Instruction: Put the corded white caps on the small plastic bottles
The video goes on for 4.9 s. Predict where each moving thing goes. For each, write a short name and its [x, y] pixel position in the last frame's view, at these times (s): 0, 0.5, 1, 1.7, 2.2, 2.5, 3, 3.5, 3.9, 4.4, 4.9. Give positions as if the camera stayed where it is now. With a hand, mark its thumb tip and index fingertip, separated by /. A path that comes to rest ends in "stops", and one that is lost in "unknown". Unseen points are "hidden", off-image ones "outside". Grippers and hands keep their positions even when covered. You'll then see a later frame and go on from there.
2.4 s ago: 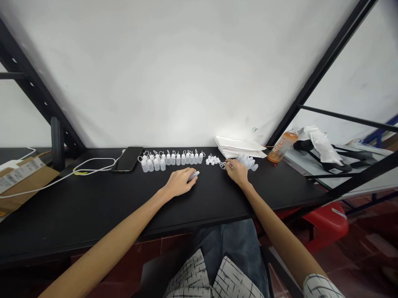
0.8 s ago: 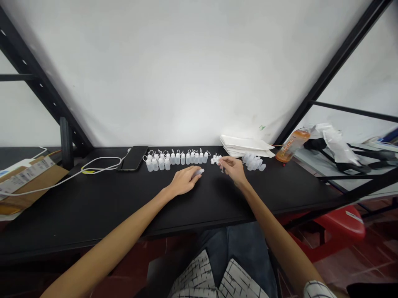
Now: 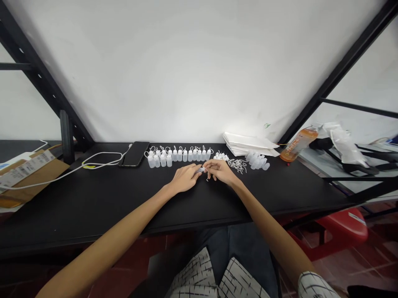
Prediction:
right hand: [205, 169]/[203, 167] [203, 170]/[200, 169] [201, 174]/[199, 175] [200, 176]/[197, 175] [203, 176]/[198, 176] [202, 177]/[199, 176] [204, 172]/[203, 168] [205, 172]/[207, 170] [207, 172]/[208, 171] [208, 169]/[207, 168] [205, 174]/[203, 171]

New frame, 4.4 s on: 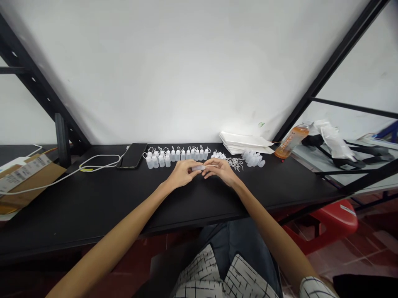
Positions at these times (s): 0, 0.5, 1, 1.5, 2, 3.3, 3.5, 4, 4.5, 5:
left hand: [200, 171]/[204, 166] [201, 171]/[202, 173] [201, 171]/[201, 174] [199, 173]/[201, 173] [199, 172]/[203, 170] [199, 170]/[202, 170] [199, 170]/[201, 171] stops
right hand: [206, 167]/[205, 166] [204, 172]/[201, 170] [204, 171]/[202, 171] [203, 171]/[204, 171] [205, 171]/[205, 170] [203, 173]/[200, 170] stops

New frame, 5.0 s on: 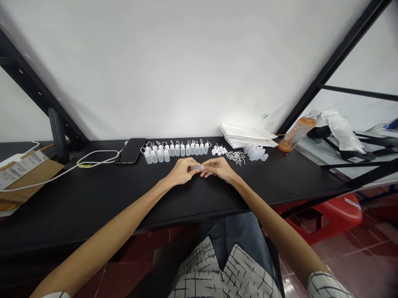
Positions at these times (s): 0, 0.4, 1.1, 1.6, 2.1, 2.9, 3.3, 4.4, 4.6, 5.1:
small translucent plastic bottle: [197, 168] [196, 164] [197, 166] [199, 166] [197, 166] [197, 167] [197, 165] [195, 155] [195, 160] [195, 161]
left hand: [199, 169]/[203, 168] [201, 166]/[203, 163] [199, 168]/[204, 165] [199, 167]/[205, 165] [199, 168]/[202, 166] [200, 169]/[203, 166] [201, 168]/[202, 167] [199, 154]/[195, 162] [199, 157]/[196, 165] [195, 161]/[197, 161]
right hand: [202, 169]/[200, 168] [202, 166]/[202, 164] [203, 166]/[203, 165] [202, 167]/[204, 165] [201, 166]/[201, 164] [202, 168]/[202, 166] [203, 164]/[201, 165] [202, 161]/[201, 164] [215, 152]/[214, 150] [216, 151]/[214, 152]

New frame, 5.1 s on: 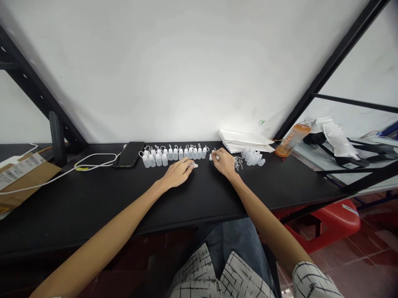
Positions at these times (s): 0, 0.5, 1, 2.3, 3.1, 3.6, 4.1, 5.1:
white nozzle cap: [211, 156] [205, 165] [201, 162] [202, 165] [201, 165] stops
right hand: [214, 155]/[212, 157] [208, 163]/[207, 163] [203, 160]/[206, 162] [199, 159]/[206, 170] [200, 159]/[203, 170] [199, 164]/[202, 170] stops

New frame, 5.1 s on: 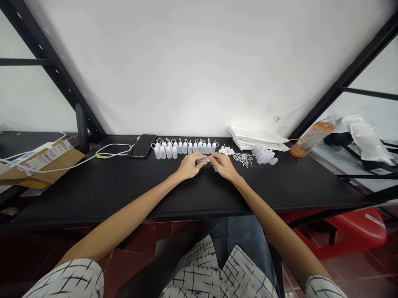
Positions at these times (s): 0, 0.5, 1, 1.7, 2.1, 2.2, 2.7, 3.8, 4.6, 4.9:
small translucent plastic bottle: [203, 161] [202, 160] [201, 155] [200, 157] [197, 155] [198, 156] [200, 159] [200, 162] [205, 153] [182, 152]
thin white cap cord: hidden hidden [210, 158] [210, 158] [207, 157] [207, 158] [207, 162] [205, 167] [208, 151] [184, 141]
white nozzle cap: [208, 159] [208, 158] [206, 153] [205, 155] [202, 154] [202, 154] [204, 158] [204, 161] [207, 151] [183, 146]
left hand: [206, 162]/[209, 158] [205, 162]/[209, 157] [207, 156]/[209, 156] [205, 156]/[205, 159] [201, 154]/[201, 159] [202, 155]/[202, 159] [203, 159]/[205, 160] [204, 161]/[207, 163] [202, 153]/[202, 156] [172, 129]/[174, 137]
right hand: [208, 156]/[211, 164] [208, 155]/[212, 164] [217, 146]/[213, 161] [213, 151]/[213, 154] [213, 153]/[212, 153] [212, 154]/[212, 154] [210, 157]/[209, 157] [208, 161]/[209, 159] [207, 149]/[207, 152] [189, 144]/[186, 146]

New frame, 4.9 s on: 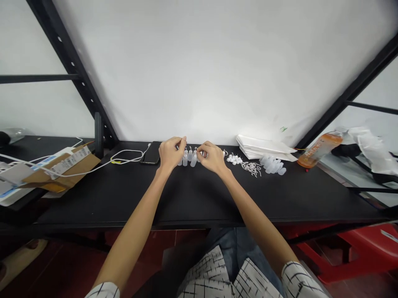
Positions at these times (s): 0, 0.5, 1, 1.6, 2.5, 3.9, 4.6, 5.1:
small translucent plastic bottle: hidden hidden hidden hidden [284, 174] [212, 166] [210, 169] [213, 172]
left hand: [185, 138]/[186, 146] [182, 138]/[183, 145] [190, 143]/[189, 152] [211, 164]/[206, 173] [211, 165]/[206, 173] [212, 171]/[213, 166] [212, 172]/[209, 174] [214, 176]/[211, 176]
right hand: [200, 153]/[197, 154] [193, 153]/[191, 154] [210, 147]/[206, 146] [277, 155]/[277, 153] [287, 166]/[290, 169] [252, 151]/[249, 154] [245, 162]/[243, 164] [245, 155]/[245, 156]

